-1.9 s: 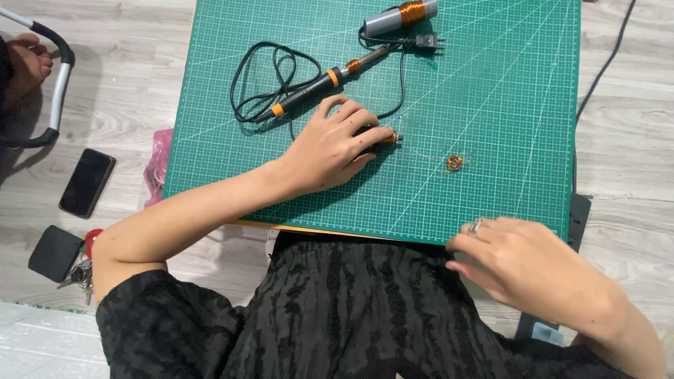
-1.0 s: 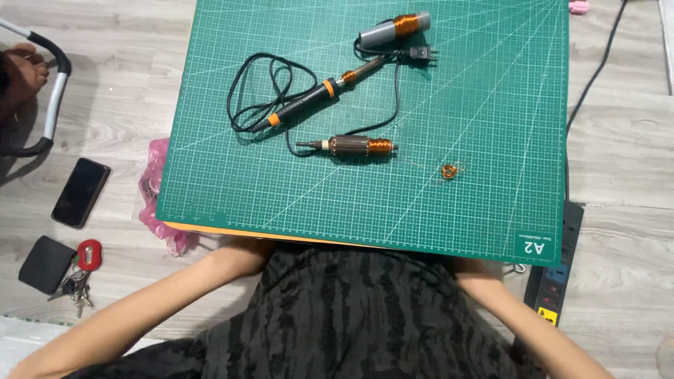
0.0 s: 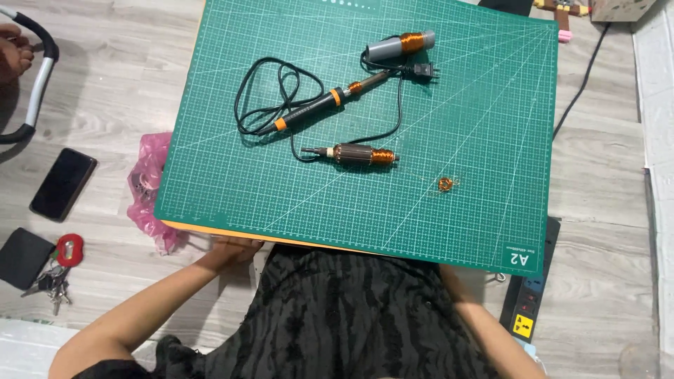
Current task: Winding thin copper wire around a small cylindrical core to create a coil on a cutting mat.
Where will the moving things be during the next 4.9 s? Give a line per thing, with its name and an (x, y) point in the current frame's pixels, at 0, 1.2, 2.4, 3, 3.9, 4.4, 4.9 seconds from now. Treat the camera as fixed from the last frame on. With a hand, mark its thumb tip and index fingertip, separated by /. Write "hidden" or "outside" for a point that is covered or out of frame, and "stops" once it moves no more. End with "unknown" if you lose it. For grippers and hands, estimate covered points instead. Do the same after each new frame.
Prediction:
dark motor armature with copper winding: (358, 155) (358, 155) (358, 155) (365, 148) (353, 132) (358, 146) (355, 133)
small tangle of thin copper wire: (444, 184) (444, 184) (444, 184) hidden hidden hidden (440, 149)
left hand: (262, 238)/(264, 227) (252, 230)/(250, 224) (302, 268)/(290, 269) (382, 158)/(390, 140) (367, 129)/(377, 127) (377, 149)/(384, 138) (366, 126)/(377, 117)
right hand: (450, 256)/(456, 257) (461, 258)/(466, 257) (464, 341)/(473, 338) (427, 157)/(432, 178) (415, 134)/(412, 133) (393, 151)/(393, 134) (402, 155)/(381, 153)

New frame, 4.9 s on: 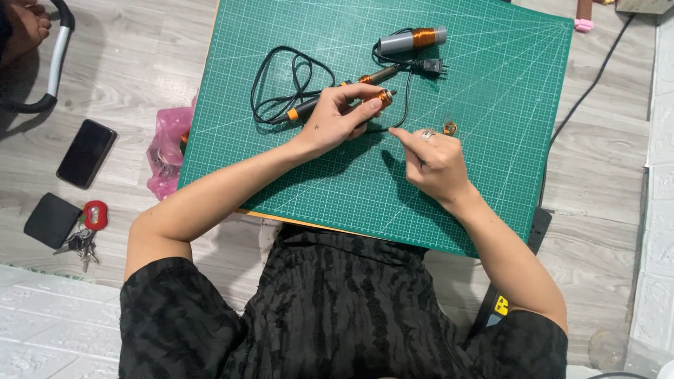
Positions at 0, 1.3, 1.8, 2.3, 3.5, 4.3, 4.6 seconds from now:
dark motor armature with copper winding: (368, 107) (373, 147) (372, 142) (391, 144) (377, 139) stops
small tangle of thin copper wire: (450, 128) hidden hidden (413, 141) stops
left hand: (378, 100)/(390, 91) (393, 156)/(394, 139) (388, 150)/(396, 130) (402, 151)/(410, 137) (386, 144)/(395, 128) (388, 141)/(399, 125) (389, 142)/(401, 126)
right hand: (411, 132)/(391, 129) (402, 136)/(398, 136) (403, 136)/(397, 138) (591, 119)/(595, 108) (488, 134)/(527, 123) (488, 147)/(536, 139) (492, 148)/(537, 142)

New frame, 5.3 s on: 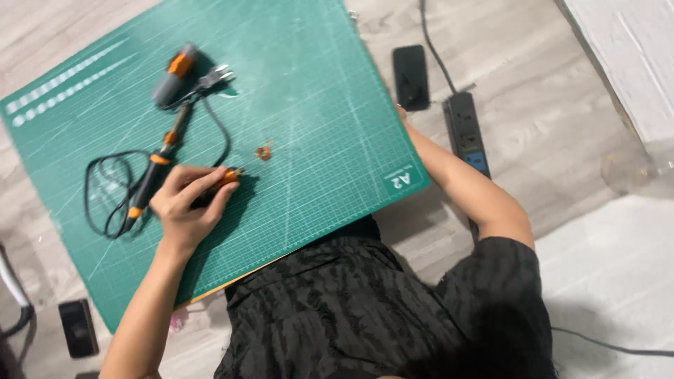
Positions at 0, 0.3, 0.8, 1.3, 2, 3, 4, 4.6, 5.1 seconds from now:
dark motor armature with copper winding: (213, 186) (199, 199) (189, 208) (169, 195) (177, 196) (172, 184) (142, 184) (182, 183) (175, 191)
left hand: (233, 179)/(222, 170) (220, 192)/(210, 182) (209, 202)/(199, 191) (188, 186)/(175, 178) (193, 188)/(180, 176) (190, 180)/(169, 163) (160, 174)/(133, 161) (198, 176)/(172, 159) (191, 187)/(175, 177)
right hand: (392, 109)/(387, 87) (408, 106)/(409, 98) (309, 79)/(305, 65) (203, 182)/(166, 175) (171, 165)/(161, 171) (159, 178)/(176, 177) (181, 164)/(177, 173) (155, 176)/(175, 174) (188, 158)/(178, 158)

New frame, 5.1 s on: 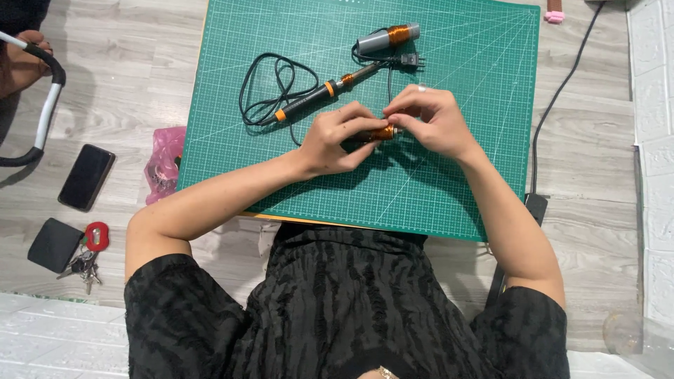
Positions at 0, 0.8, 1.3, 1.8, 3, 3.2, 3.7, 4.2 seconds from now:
dark motor armature with copper winding: (369, 134) (354, 111) (359, 117) (364, 125) (357, 120) (360, 122) (362, 124) (358, 118)
left hand: (378, 139)/(386, 125) (356, 98)/(371, 91) (363, 111)/(377, 102) (369, 120)/(382, 111) (361, 109)/(377, 101) (364, 112)/(379, 103) (367, 117)/(380, 108) (361, 109)/(373, 101)
right hand: (389, 118)/(386, 113) (388, 110)/(390, 101) (396, 104)/(400, 101) (395, 105)/(392, 102) (392, 107)/(388, 99) (392, 107)/(389, 99) (392, 104)/(385, 99) (386, 118)/(380, 111)

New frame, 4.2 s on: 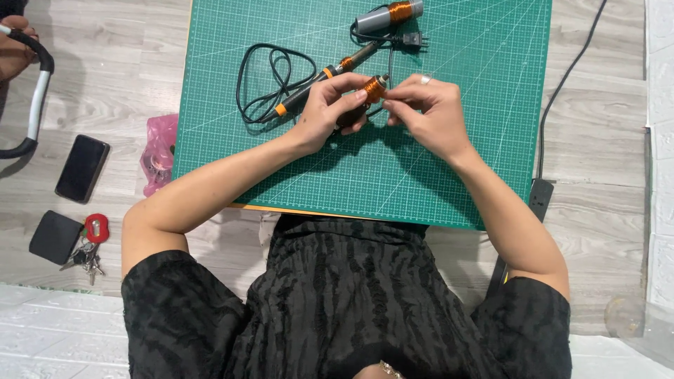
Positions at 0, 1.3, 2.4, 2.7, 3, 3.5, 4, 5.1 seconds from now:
dark motor armature with copper winding: (359, 102) (351, 95) (349, 93) (345, 92) (347, 94) (324, 76) (323, 68) (310, 56)
small tangle of thin copper wire: hidden (421, 77) (424, 62) (413, 77) (425, 75) (435, 65) hidden hidden
left hand: (362, 92)/(375, 83) (354, 84)/(368, 75) (352, 81)/(363, 70) (350, 77)/(362, 68) (351, 81)/(363, 72) (319, 57)/(335, 47) (328, 58)/(337, 35) (312, 45)/(321, 25)
right hand: (389, 102)/(382, 95) (429, 65)/(430, 44) (435, 61)/(431, 45) (410, 86)/(407, 69) (421, 67)/(425, 62) (444, 62)/(448, 37) (403, 96)/(413, 65) (414, 80)/(412, 76)

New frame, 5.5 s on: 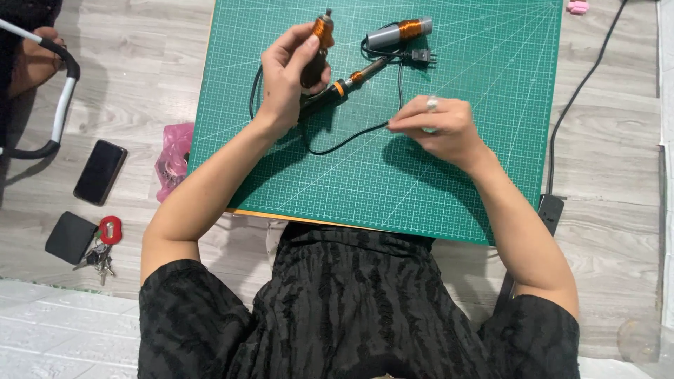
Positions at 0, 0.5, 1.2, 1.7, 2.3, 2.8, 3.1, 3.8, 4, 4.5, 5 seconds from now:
dark motor armature with copper winding: (316, 57) (300, 47) (294, 46) (279, 41) (235, 35) (348, 90) (366, 119) (373, 136) (378, 144) (370, 132) (374, 128)
small tangle of thin copper wire: hidden hidden hidden hidden hidden hidden (476, 83) (480, 64) (481, 62) (465, 71) (471, 60)
left hand: (317, 41)/(328, 28) (296, 27)/(307, 14) (288, 24)/(298, 19) (269, 21)/(278, 21) (219, 5)/(227, 23) (357, 88)/(366, 71) (374, 115)/(383, 101) (383, 138)/(391, 101) (384, 146)/(396, 125) (381, 135)/(383, 117) (383, 134)/(387, 109)
right hand: (395, 129)/(392, 129) (442, 69)/(444, 63) (415, 124)/(415, 119) (472, 63)/(469, 58) (500, 86)/(486, 72) (452, 107)/(434, 63) (392, 125)/(383, 116) (401, 117)/(401, 120) (395, 113)/(399, 119) (396, 117)/(395, 128) (408, 128)/(398, 121)

